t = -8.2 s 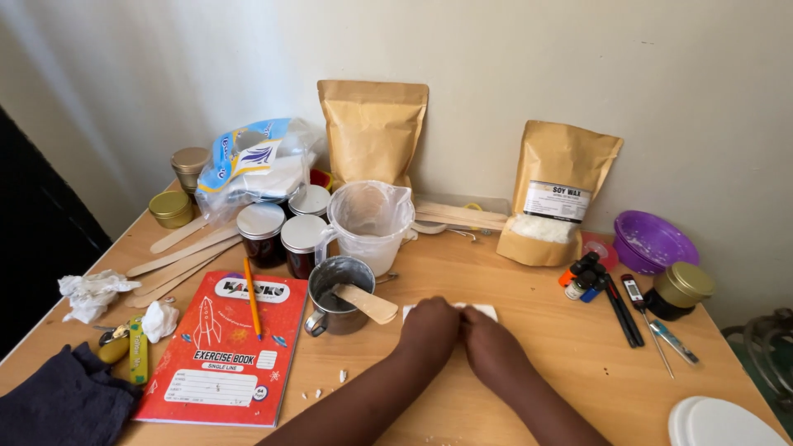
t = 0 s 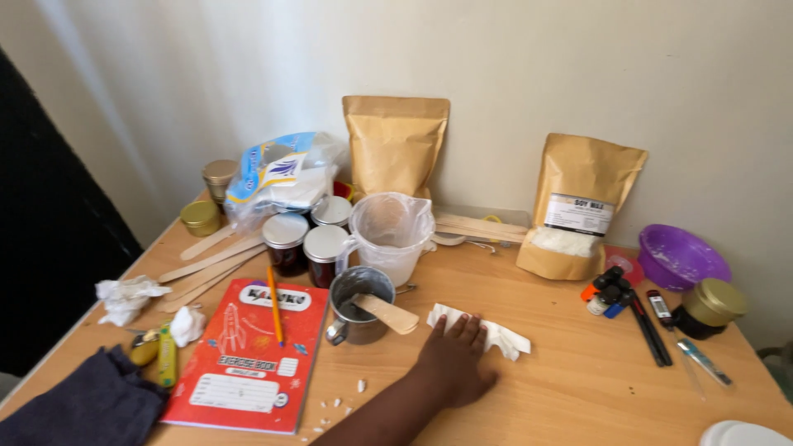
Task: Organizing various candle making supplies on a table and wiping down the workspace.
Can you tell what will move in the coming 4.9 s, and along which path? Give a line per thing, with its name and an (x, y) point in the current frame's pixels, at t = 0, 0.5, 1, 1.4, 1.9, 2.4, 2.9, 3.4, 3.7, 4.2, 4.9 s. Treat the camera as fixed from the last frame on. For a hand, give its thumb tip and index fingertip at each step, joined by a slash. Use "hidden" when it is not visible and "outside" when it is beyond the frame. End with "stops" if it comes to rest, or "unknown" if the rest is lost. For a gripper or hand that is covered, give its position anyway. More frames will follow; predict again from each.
folded white paper towel: (481, 331) (483, 271) (557, 330) (582, 406) (453, 302) (441, 316) (502, 387) (470, 283) (499, 279) (588, 378) (468, 359)
left hand: (502, 374)/(484, 324) (486, 288)/(481, 272) (559, 368)/(555, 337) (566, 400)/(567, 403) (467, 297)/(454, 312) (448, 336)/(442, 309) (474, 408)/(480, 395) (472, 341)/(466, 321) (499, 315)/(490, 299) (563, 383)/(563, 382) (437, 374)/(446, 372)

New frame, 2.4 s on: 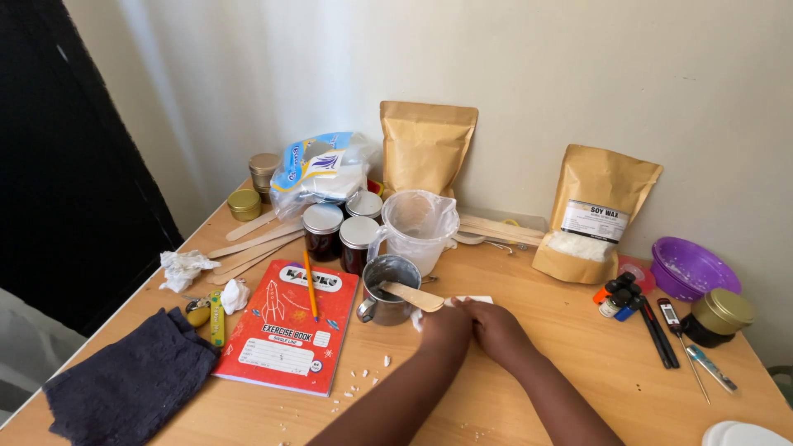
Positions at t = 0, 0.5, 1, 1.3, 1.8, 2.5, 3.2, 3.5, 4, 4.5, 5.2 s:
folded white paper towel: (456, 302) (511, 366) (484, 274) (511, 272) (591, 369) (480, 342) (526, 367) (527, 344) (485, 292) (455, 348) (443, 375)
left hand: (461, 323)/(456, 299) (483, 385)/(489, 375) (482, 330)/(478, 312) (510, 306)/(502, 292) (567, 372)/(567, 372) (450, 354)/(458, 354) (493, 344)/(492, 337) (506, 345)/(497, 328) (465, 297)/(476, 294) (439, 368)/(449, 359) (382, 317)/(357, 280)
right hand: (466, 312)/(450, 305) (516, 371)/(492, 367) (478, 296)/(475, 297) (515, 277)/(508, 286) (601, 391)/(589, 384) (505, 356)/(493, 354) (546, 352)/(538, 355) (547, 345)/(536, 336) (489, 289)/(480, 284) (475, 363)/(454, 358) (403, 307)/(417, 266)

